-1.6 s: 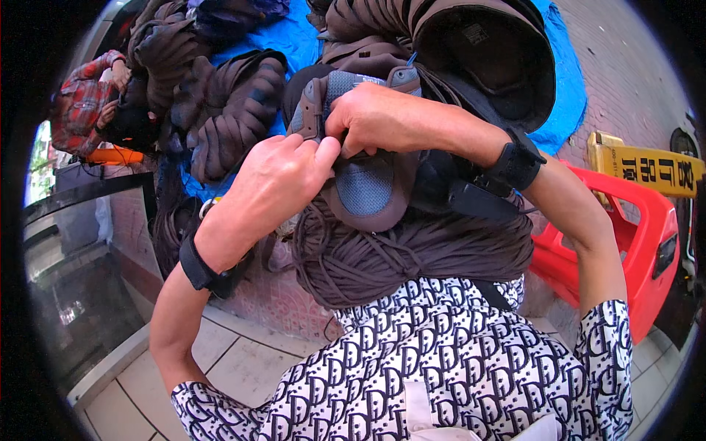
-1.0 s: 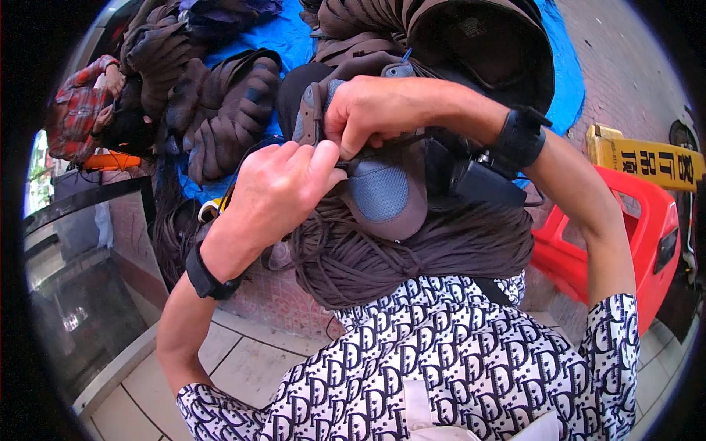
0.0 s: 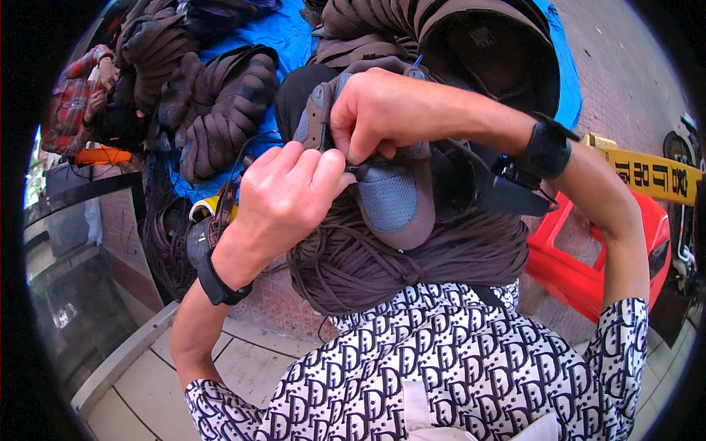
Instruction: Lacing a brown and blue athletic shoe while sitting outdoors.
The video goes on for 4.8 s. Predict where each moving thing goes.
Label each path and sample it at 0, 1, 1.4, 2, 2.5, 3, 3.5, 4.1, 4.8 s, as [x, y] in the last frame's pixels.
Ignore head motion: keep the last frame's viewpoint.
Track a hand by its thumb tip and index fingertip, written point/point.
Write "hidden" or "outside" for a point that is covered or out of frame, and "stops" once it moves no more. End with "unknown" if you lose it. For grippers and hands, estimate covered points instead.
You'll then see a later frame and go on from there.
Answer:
brown and blue athletic shoe: [383, 165] [370, 151] [383, 161] [395, 163] [398, 163] [405, 165] [400, 164] [383, 158] [385, 156]
dark brown shoelace: [353, 170] [376, 157] [415, 151] [406, 162] [406, 162] [413, 162] [406, 158] [399, 147] [389, 143]
left hand: [340, 176]/[328, 168] [342, 141]/[338, 132] [373, 121]/[368, 117] [396, 128]/[397, 136] [399, 128]/[402, 140] [410, 128]/[414, 137] [403, 136]/[411, 142] [387, 135]/[389, 144] [383, 129]/[389, 124]
right hand: [354, 165]/[356, 160] [394, 114]/[388, 101] [428, 175]/[416, 153] [426, 169]/[430, 160] [418, 166]/[436, 161] [431, 161]/[438, 163] [417, 166]/[425, 157] [415, 149]/[423, 138] [400, 140]/[408, 120]

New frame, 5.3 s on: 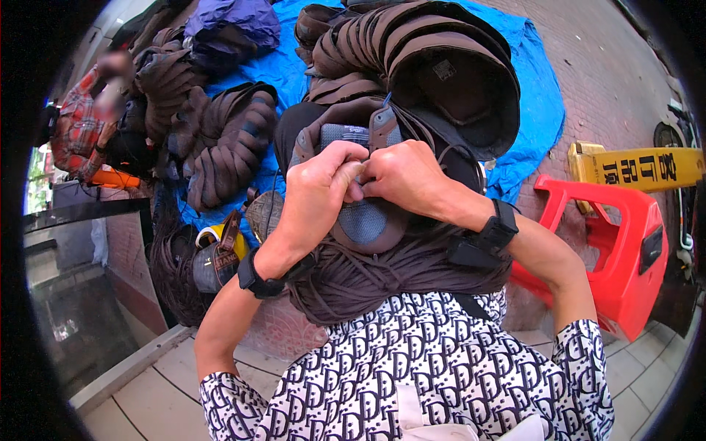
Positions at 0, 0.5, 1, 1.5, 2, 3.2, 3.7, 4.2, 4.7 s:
brown and blue athletic shoe: [362, 198] [350, 183] [352, 187] [360, 182] [363, 182] [353, 160] [323, 164] [342, 194] [350, 196]
dark brown shoelace: [363, 180] [348, 179] [345, 171] [354, 158] [350, 150] [354, 155] [322, 162] [348, 198] [352, 202]
left hand: [357, 167]/[363, 159] [334, 171]/[335, 164] [337, 171]/[335, 162] [357, 159]/[359, 158] [350, 151]/[363, 155] [209, 160]/[224, 148] [94, 256]/[97, 248] [99, 278]/[102, 268] [105, 275]/[108, 269]
right hand: [369, 181]/[371, 177] [361, 170]/[370, 165] [351, 169]/[354, 166] [356, 143]/[338, 131] [354, 151]/[338, 138] [435, 114]/[440, 112] [606, 106]/[602, 107] [629, 128]/[627, 129] [634, 141]/[630, 143]

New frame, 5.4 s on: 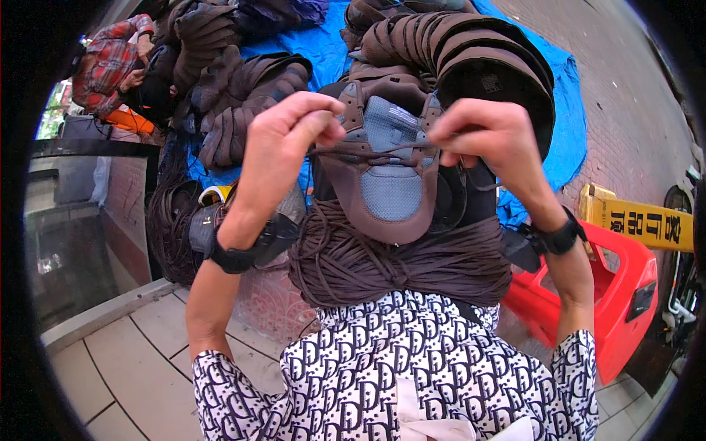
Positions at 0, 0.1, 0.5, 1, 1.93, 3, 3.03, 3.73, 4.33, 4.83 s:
brown and blue athletic shoe: [386, 160] [385, 159] [380, 176] [371, 171] [374, 163] [380, 166] [381, 164] [394, 178] stops
dark brown shoelace: [381, 158] [383, 155] [370, 171] [369, 174] [385, 154] [396, 149] [397, 147] [418, 162] [419, 153] [423, 160]
left hand: [323, 111]/[336, 107] [343, 126]/[354, 122] [352, 163]/[355, 153] [348, 179]/[345, 179] [350, 161]/[342, 176] [381, 136]/[381, 133] [381, 137]/[383, 134] [411, 159]/[397, 155] [408, 151]/[403, 151] [410, 151]/[413, 151]
right hand: [450, 143]/[440, 137] [410, 136]/[399, 133] [394, 178]/[386, 169] [380, 176]/[375, 173] [410, 155]/[402, 140] [416, 157]/[410, 150] [417, 158]/[412, 151] [426, 164]/[435, 166] [420, 162]/[433, 157] [428, 160]/[435, 163]

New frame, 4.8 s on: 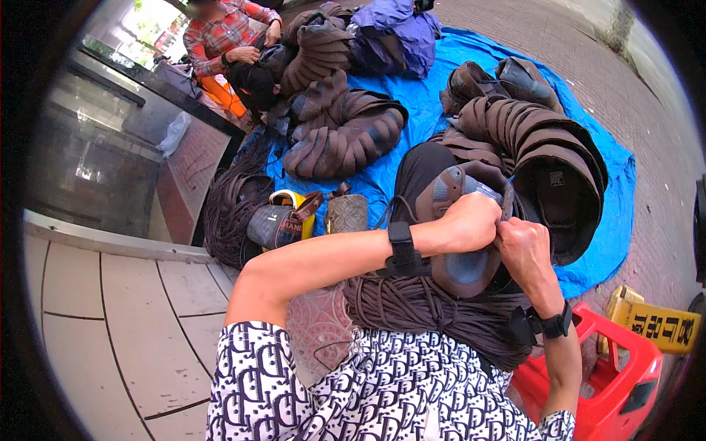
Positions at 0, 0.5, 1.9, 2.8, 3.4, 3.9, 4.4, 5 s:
brown and blue athletic shoe: [468, 245] [466, 244] [465, 241] [457, 228] [441, 211] [450, 215] [455, 218] [460, 223]
dark brown shoelace: [495, 234] [496, 236] [489, 226] [468, 221] [447, 203] [452, 210] [457, 215] [457, 219]
left hand: [487, 223]/[489, 224] [487, 222]/[487, 224] [491, 204]/[493, 214] [475, 189]/[482, 196] [246, 151]/[252, 145] [192, 149]/[196, 144] [215, 113]/[222, 113] [422, 208]/[437, 194]
right hand: [499, 235]/[504, 238] [493, 237]/[500, 228] [484, 243]/[490, 224] [473, 233]/[472, 236] [628, 255]/[628, 259] [639, 265]/[639, 272] [591, 242]/[592, 231] [481, 220]/[483, 217]

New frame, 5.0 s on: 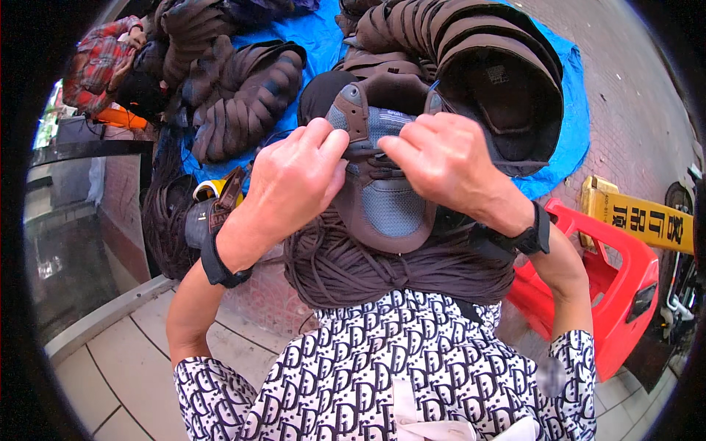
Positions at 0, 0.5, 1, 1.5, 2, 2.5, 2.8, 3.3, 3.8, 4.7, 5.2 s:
dark brown shoelace: [375, 162] [371, 157] [386, 155] [385, 157] [390, 160] [392, 161] [391, 164] [395, 158] [391, 156] [389, 162] [389, 154]
left hand: [328, 162]/[338, 140] [326, 145]/[326, 141] [328, 137]/[333, 125] [303, 140]/[310, 131] [301, 150]/[309, 136] [348, 154]/[360, 139] [355, 165]/[364, 150] [358, 139]/[372, 125] [329, 133]/[335, 116] [324, 174]/[332, 156] [303, 153]/[313, 141]
right hand: [408, 154]/[408, 150] [414, 163]/[393, 149] [438, 174]/[442, 161] [442, 138]/[445, 165] [469, 133]/[448, 134] [423, 146]/[428, 139] [429, 158]/[423, 145] [437, 147]/[437, 139] [450, 151]/[446, 128] [455, 159]/[454, 140] [478, 148]/[477, 141]

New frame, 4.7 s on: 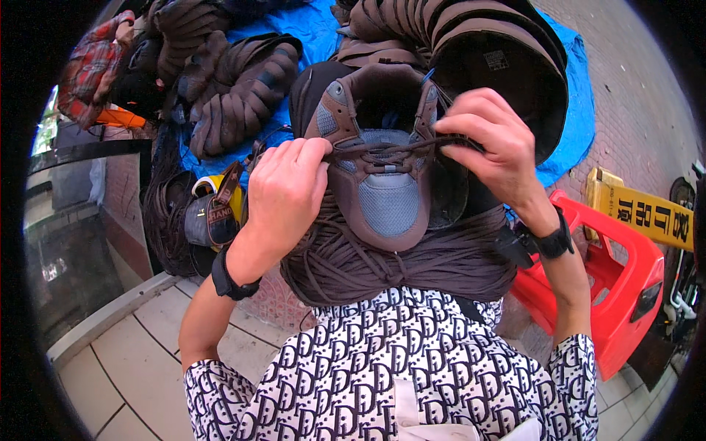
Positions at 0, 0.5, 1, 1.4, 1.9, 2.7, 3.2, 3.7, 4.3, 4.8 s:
brown and blue athletic shoe: [381, 160] [380, 155] [376, 154] [376, 150] [378, 160] [361, 159] [370, 162] [385, 162] [372, 156] [361, 153]
dark brown shoelace: [384, 154] [384, 146] [383, 140] [379, 139] [384, 151] [366, 151] [369, 155] [386, 156] [376, 148] [366, 148]
left hand: [317, 168]/[324, 149] [293, 148]/[303, 135] [164, 104]/[188, 71] [109, 157]/[113, 146] [108, 165]/[112, 158] [294, 121]/[303, 109] [335, 139]/[340, 129] [345, 148]/[357, 130] [331, 139]/[332, 130] [330, 134]/[325, 133]
right hand: [454, 150]/[452, 131] [479, 139]/[479, 131] [592, 134]/[575, 84] [627, 158]/[624, 149] [626, 158]/[622, 153] [402, 139]/[393, 132] [396, 151]/[387, 146] [408, 136]/[402, 134] [454, 138]/[441, 129] [406, 156]/[402, 144]

